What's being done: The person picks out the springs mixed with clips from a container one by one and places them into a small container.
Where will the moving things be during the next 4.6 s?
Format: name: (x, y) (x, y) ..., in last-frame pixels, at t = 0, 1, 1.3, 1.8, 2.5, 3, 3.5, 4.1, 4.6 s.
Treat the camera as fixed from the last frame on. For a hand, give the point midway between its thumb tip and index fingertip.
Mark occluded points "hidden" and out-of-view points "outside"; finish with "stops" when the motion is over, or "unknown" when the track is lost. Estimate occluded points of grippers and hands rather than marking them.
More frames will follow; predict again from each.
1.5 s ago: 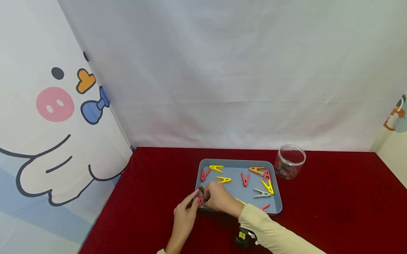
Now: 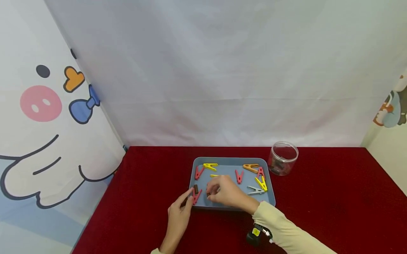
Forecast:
small brown spring: (209, 195) (221, 196) (225, 195) (232, 193) (243, 187) (250, 182) (255, 177) (259, 171) (263, 166)
right hand: (205, 192) (216, 193) (220, 193) (227, 191) (237, 185) (244, 180) (249, 176) (253, 171) (257, 166)

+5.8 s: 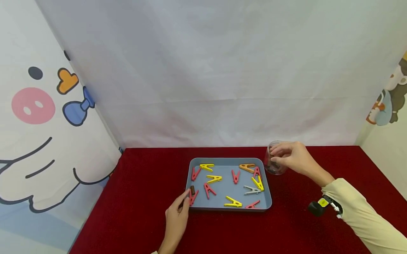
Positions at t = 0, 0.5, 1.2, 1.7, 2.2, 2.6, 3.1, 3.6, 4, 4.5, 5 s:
right hand: (265, 155) (268, 152) (269, 153) (270, 152) (261, 154) (254, 158) (247, 161) (242, 165) (235, 167) (226, 171) (215, 172)

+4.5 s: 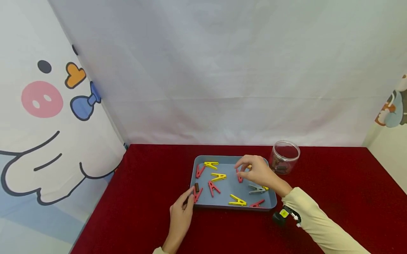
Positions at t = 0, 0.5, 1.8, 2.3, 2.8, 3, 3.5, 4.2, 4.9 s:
right hand: (230, 170) (220, 171) (203, 178) (196, 181) (194, 182) (194, 184) (194, 186) (195, 183) (199, 182)

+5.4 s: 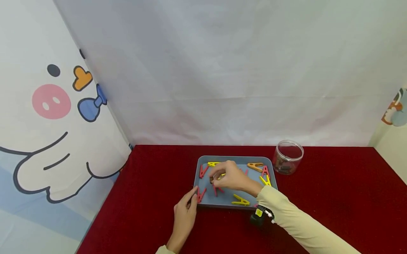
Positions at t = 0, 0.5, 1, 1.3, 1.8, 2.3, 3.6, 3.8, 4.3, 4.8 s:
small brown spring: (212, 181) (219, 178) (232, 175) (238, 174) (247, 171) (256, 168) (276, 154) (280, 151) (287, 149) (281, 182)
right hand: (209, 177) (215, 174) (228, 172) (233, 171) (242, 169) (251, 166) (269, 152) (273, 149) (280, 147) (280, 152)

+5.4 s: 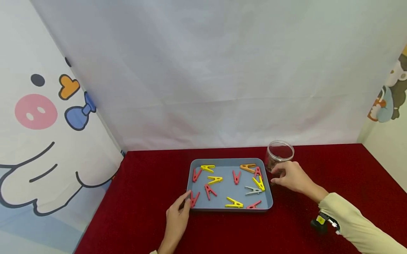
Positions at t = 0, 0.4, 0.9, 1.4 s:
small brown spring: (273, 183) (275, 182) (276, 182) (280, 170)
right hand: (265, 175) (265, 180) (268, 179) (272, 168)

